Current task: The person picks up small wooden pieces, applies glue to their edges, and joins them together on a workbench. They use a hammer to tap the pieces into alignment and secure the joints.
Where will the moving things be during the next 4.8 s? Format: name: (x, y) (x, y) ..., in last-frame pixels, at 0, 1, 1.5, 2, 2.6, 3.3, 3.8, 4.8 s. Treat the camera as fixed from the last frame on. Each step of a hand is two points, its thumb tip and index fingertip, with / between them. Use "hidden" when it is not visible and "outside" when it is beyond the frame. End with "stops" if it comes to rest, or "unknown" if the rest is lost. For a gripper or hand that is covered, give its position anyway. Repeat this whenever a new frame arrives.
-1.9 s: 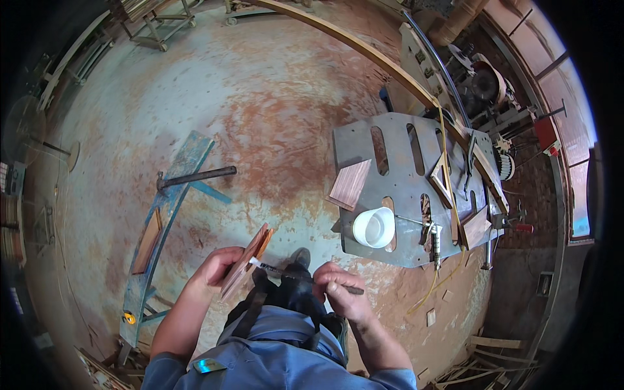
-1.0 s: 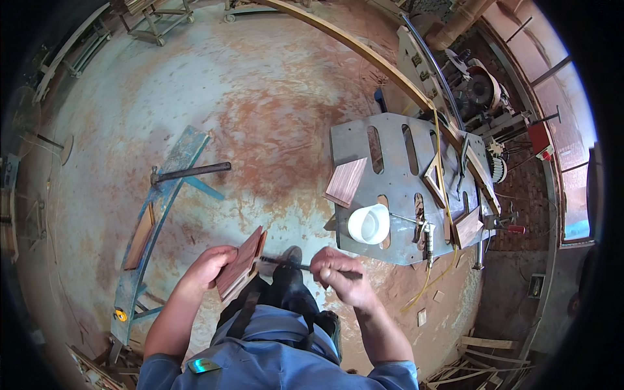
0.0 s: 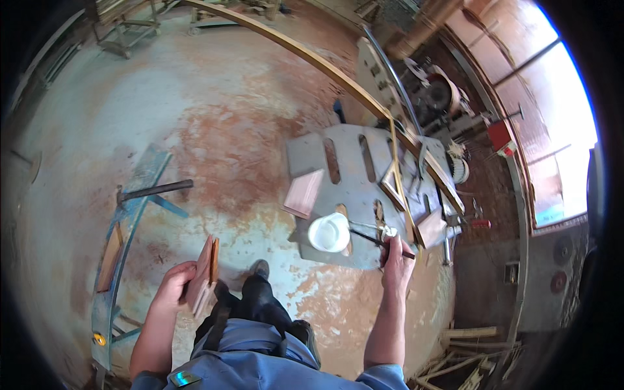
short mitered wooden piece: (204, 276) (139, 288) (118, 303) (122, 298) (121, 297) (120, 296) (118, 293) (107, 295)
thin dark glue brush: (379, 243) (352, 239) stops
left hand: (196, 270)/(204, 265) (137, 293)/(136, 286) (117, 307)/(117, 304) (121, 304)/(119, 301) (119, 304)/(118, 302) (119, 302)/(116, 301) (117, 299)/(115, 298) unknown
right hand: (395, 238)/(383, 244) (256, 281)/(260, 261) (128, 277)/(112, 262) (122, 271)/(106, 260) (122, 273)/(106, 263) (122, 272)/(106, 263) (122, 272)/(106, 261) (181, 293)/(191, 298)

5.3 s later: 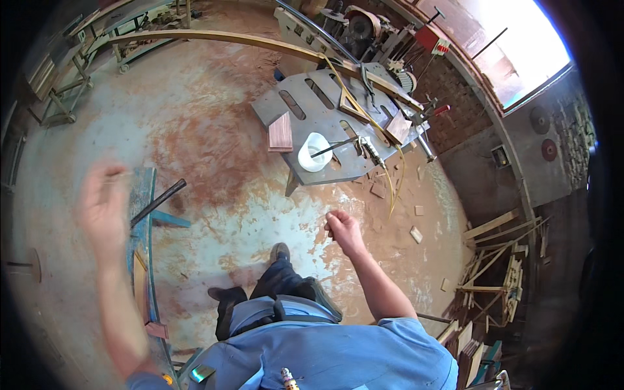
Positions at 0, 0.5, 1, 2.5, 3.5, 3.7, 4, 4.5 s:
short mitered wooden piece: (280, 134) (274, 129) (268, 130) (279, 168) (277, 175) (279, 181) stops
thin dark glue brush: (333, 147) (333, 147) (331, 140) (326, 156) (322, 167) (324, 163) (329, 159) (323, 169)
left hand: (121, 180)/(116, 161) (265, 137)/(249, 141) (250, 152)/(246, 151) (257, 204)/(254, 187) (256, 210)/(253, 194) (262, 213)/(253, 201) stops
right hand: (328, 215)/(325, 219) (341, 148)/(341, 148) (332, 135)/(328, 143) (329, 160)/(326, 159) (325, 167)/(322, 172) (329, 156)/(323, 165) (332, 157)/(328, 162) (333, 165)/(324, 170)

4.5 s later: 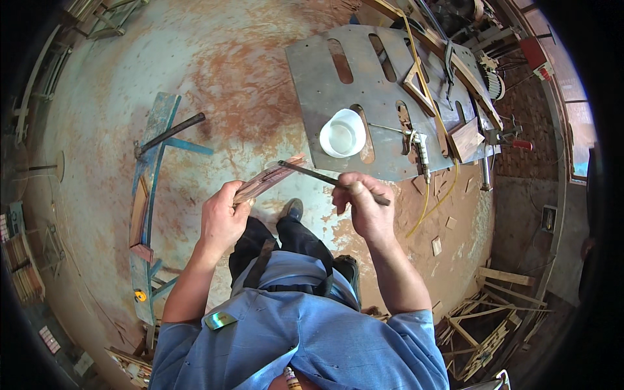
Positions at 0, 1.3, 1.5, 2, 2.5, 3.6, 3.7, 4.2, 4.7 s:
short mitered wooden piece: (266, 179) (265, 178) (264, 178) (261, 176) (261, 173) (222, 171) (212, 175) (168, 183) (156, 186)
thin dark glue brush: (333, 182) (347, 180) (331, 191) (338, 190) (329, 196) (359, 138) stops
left hand: (247, 200)/(243, 184) (244, 202)/(238, 186) (245, 202)/(239, 185) (243, 201)/(235, 184) (243, 198)/(237, 180) (214, 196)/(214, 193) (207, 200)/(207, 196) (166, 202)/(174, 197) (159, 217)/(154, 215)
right hand: (350, 182)/(337, 182) (357, 187)/(350, 182) (342, 202)/(335, 197) (349, 199)/(342, 197) (341, 206)/(334, 204) (399, 137)/(392, 143) (405, 141)/(398, 146) (175, 190)/(182, 176) (157, 185)/(158, 181)

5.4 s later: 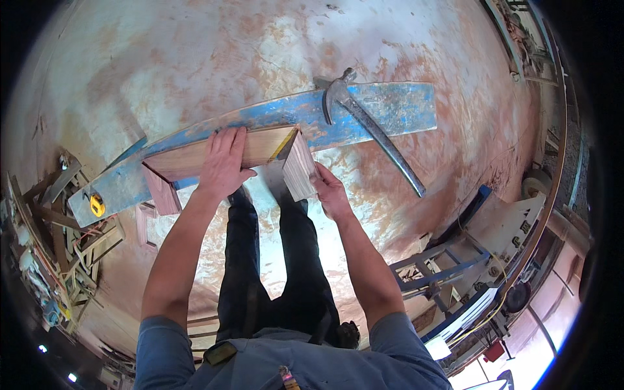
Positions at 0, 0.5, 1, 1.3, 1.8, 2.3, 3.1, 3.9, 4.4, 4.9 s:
short mitered wooden piece: (162, 193) (162, 193) (162, 193) (162, 193) (162, 193) (158, 194) (135, 179) (140, 186) stops
short mitered wooden piece: (299, 169) (300, 170) (298, 173) (296, 173) (289, 172) (292, 173) (296, 142) (296, 135) stops
long mitered wooden piece: (220, 153) (220, 153) (220, 153) (220, 153) (220, 153) (216, 157) (212, 142) (213, 148) stops
claw hammer: (374, 131) (374, 131) (374, 131) (374, 131) (374, 131) (374, 131) (372, 130) (355, 215) (337, 202) (391, 191)
left hand: (251, 173)/(243, 128) (249, 172)/(245, 130) (248, 171)/(245, 133) (247, 172)/(245, 133) (248, 172)/(247, 134) (248, 167)/(248, 130) (239, 146)/(239, 142) (243, 146)/(240, 146) (245, 147)/(240, 144) (246, 150)/(241, 145)
right hand: (311, 177)/(310, 164) (312, 181)/(312, 166) (310, 183)/(311, 168) (308, 183)/(309, 167) (298, 183)/(299, 170) (303, 182)/(304, 170) (373, 147)/(388, 128) (338, 241)/(341, 235) (328, 226)/(335, 222) (392, 193)/(378, 204)

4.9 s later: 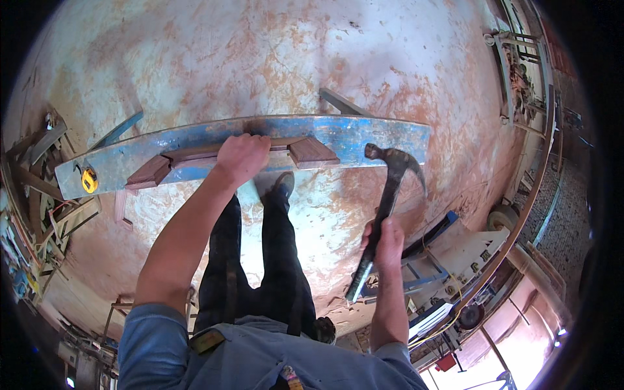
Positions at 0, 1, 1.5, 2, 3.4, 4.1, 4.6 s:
short mitered wooden piece: (312, 152) (309, 156) (304, 156) (304, 157) (300, 157) (303, 160) (305, 157)
claw hammer: (383, 214) (359, 209) (348, 203) (349, 202) (337, 224) (348, 206) (359, 205)
right hand: (384, 216)/(370, 222) (360, 186)/(349, 199) (348, 188)/(339, 202) (352, 186)/(343, 201) (327, 248)/(328, 240) (354, 186)/(339, 198) (352, 201)/(349, 207)

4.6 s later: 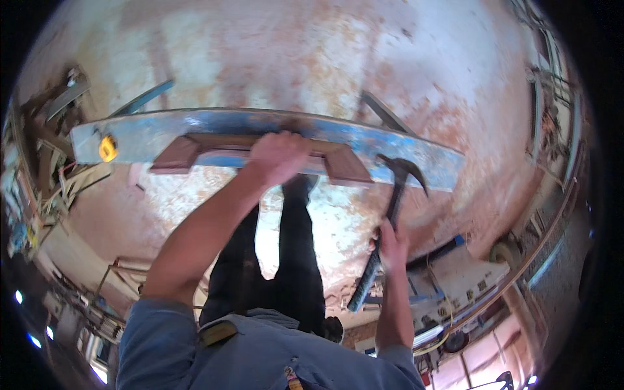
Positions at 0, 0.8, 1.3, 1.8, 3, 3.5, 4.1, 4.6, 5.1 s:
short mitered wooden piece: (175, 156) (190, 153) (190, 153) (193, 152) (248, 152) (210, 143) (192, 153) (182, 153) (182, 162)
short mitered wooden piece: (347, 167) (354, 168) (355, 168) (353, 166) (358, 171) (359, 168) (360, 169) (354, 168) (339, 175)
long mitered wooden piece: (265, 145) (261, 143) (263, 143) (263, 141) (291, 145) (273, 146) (266, 147) stops
claw hammer: (389, 224) (223, 232) (217, 228) (216, 220) (150, 86) (222, 209) (218, 225) (277, 249) (395, 251)
left hand: (297, 156)/(295, 151) (281, 151)/(281, 149) (282, 153)/(281, 150) (283, 153)/(282, 149) (311, 156)/(309, 147) (296, 155)/(294, 152) (287, 154)/(286, 152) (293, 169)/(287, 150) (258, 143)/(258, 143)
right hand: (383, 219)/(379, 224) (229, 253)/(227, 221) (221, 247)/(223, 215) (209, 239)/(223, 215) (148, 126)/(155, 117) (238, 236)/(227, 192) (223, 242)/(217, 210) (281, 271)/(283, 233) (392, 267)/(385, 258)

